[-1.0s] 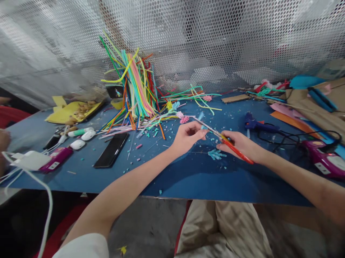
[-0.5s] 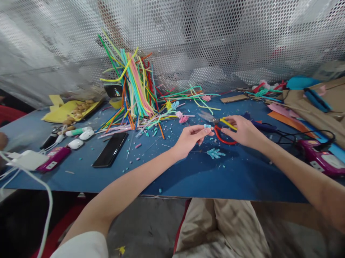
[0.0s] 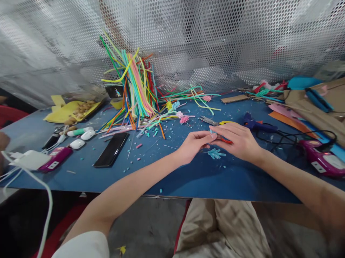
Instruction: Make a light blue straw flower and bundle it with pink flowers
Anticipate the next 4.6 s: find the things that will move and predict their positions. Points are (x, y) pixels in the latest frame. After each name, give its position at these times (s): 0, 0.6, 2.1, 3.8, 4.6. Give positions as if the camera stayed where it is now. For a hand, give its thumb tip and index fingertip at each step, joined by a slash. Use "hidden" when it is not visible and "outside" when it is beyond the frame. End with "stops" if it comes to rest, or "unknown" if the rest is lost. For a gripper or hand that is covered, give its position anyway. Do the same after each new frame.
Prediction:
light blue flower on a thin stem: (216, 154) (216, 154) (216, 154) (217, 154) (216, 137)
short light blue straw piece: (213, 133) (218, 136) (219, 140) (226, 141) (226, 141)
short light blue straw piece: (213, 134) (218, 137) (219, 141) (226, 142) (226, 142)
left hand: (217, 136)/(219, 137) (218, 136)/(217, 142) (210, 132)/(205, 134) (212, 151)/(205, 145) (205, 136)/(207, 134)
right hand: (215, 143)/(210, 129) (215, 142)/(211, 132) (219, 145)/(217, 141) (257, 130)/(256, 123) unknown

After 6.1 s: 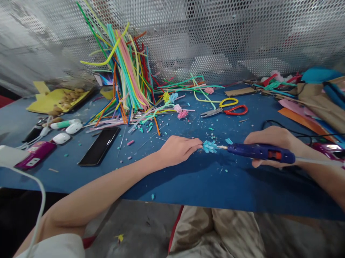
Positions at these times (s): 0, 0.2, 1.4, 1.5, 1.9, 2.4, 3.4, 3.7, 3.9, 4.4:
dark blue hot glue gun: (260, 152) (261, 150) (260, 154) (260, 154) (260, 155) (282, 140) (266, 124) stops
light blue flower on a thin stem: (209, 147) (211, 147) (213, 150) (213, 150) (212, 150) (213, 145) stops
short light blue straw piece: (229, 140) (229, 140) (229, 140) (229, 140) (229, 140) (229, 140) (229, 142) (228, 143) (227, 144) (224, 146)
left hand: (199, 147)/(199, 147) (200, 147)/(202, 145) (200, 148)/(205, 147) (201, 148)/(205, 146) (200, 148)/(205, 147) (199, 145)/(203, 142) (201, 144)/(203, 141) (200, 142)/(200, 140) (200, 143)/(199, 143) (202, 144)/(199, 146)
right hand: (251, 165)/(248, 153) (252, 164)/(248, 151) (251, 169)/(252, 157) (250, 168)/(253, 158) (251, 169)/(256, 159) (267, 153)/(261, 146) (234, 144)/(233, 145) (234, 138)/(234, 139) (242, 131)/(233, 130) (233, 152)/(227, 149)

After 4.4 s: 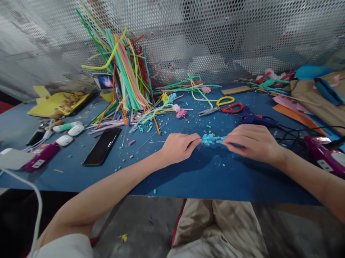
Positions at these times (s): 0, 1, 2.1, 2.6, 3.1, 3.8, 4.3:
light blue flower on a thin stem: (209, 139) (211, 143) (212, 144) (213, 146) (214, 148) (214, 146) (208, 136)
left hand: (199, 141)/(197, 143) (205, 147)/(203, 142) (199, 144)/(208, 139) (200, 146)/(208, 140) (203, 148)/(208, 143) (202, 147)/(207, 142) (198, 138)/(203, 130)
right hand: (229, 147)/(223, 145) (223, 144)/(222, 143) (225, 148)/(222, 146) (225, 152)/(223, 144) (227, 147)/(224, 148) (228, 146)/(226, 143) (258, 124)/(259, 115)

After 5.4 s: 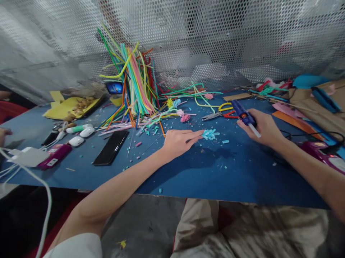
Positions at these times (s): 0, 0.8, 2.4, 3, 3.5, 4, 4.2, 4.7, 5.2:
dark blue hot glue gun: (243, 115) (253, 129) hidden (247, 143) (247, 142) (247, 143) (248, 142) (246, 138) (250, 125)
right hand: (239, 124)/(244, 119) (250, 133)/(247, 125) unknown

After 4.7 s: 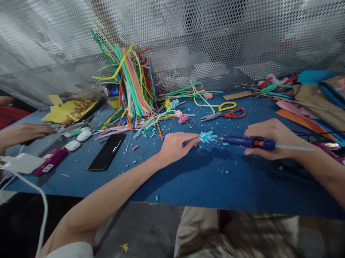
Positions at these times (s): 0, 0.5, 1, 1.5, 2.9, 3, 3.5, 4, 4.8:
dark blue hot glue gun: (249, 142) (252, 127) (263, 123) stops
light blue flower on a thin stem: (207, 137) (208, 138) (209, 141) (209, 141) (213, 144) stops
left hand: (198, 141)/(199, 138) (199, 141)/(199, 138) (201, 143)/(201, 141) (201, 143)/(202, 141) (204, 146)/(204, 143) stops
right hand: (244, 151)/(251, 146) (246, 131)/(242, 125) (227, 144)/(230, 143) (226, 141)/(226, 140) (230, 146)/(228, 146) (229, 147)/(229, 148) (227, 147)/(228, 147) stops

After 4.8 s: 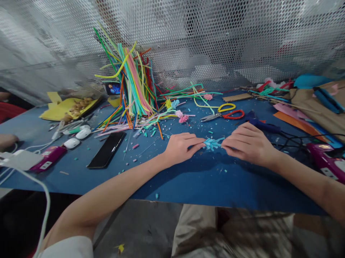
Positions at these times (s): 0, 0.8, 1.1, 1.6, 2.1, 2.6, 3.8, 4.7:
light blue flower on a thin stem: (211, 144) (211, 144) (211, 143) (212, 143) (213, 143) (213, 142) (212, 142) (208, 137)
left hand: (204, 145)/(205, 142) (204, 144)/(204, 141) (204, 144)/(204, 142) (204, 145)/(204, 142) (205, 146)/(207, 138) (204, 146)/(205, 141) (203, 144)/(202, 141) (199, 139)/(199, 138)
right hand: (226, 145)/(225, 146) (225, 146)/(223, 143) (225, 146)/(227, 143) (225, 145)/(226, 144) (225, 144)/(228, 145) (228, 142)/(229, 143) (257, 127)/(263, 122) unknown

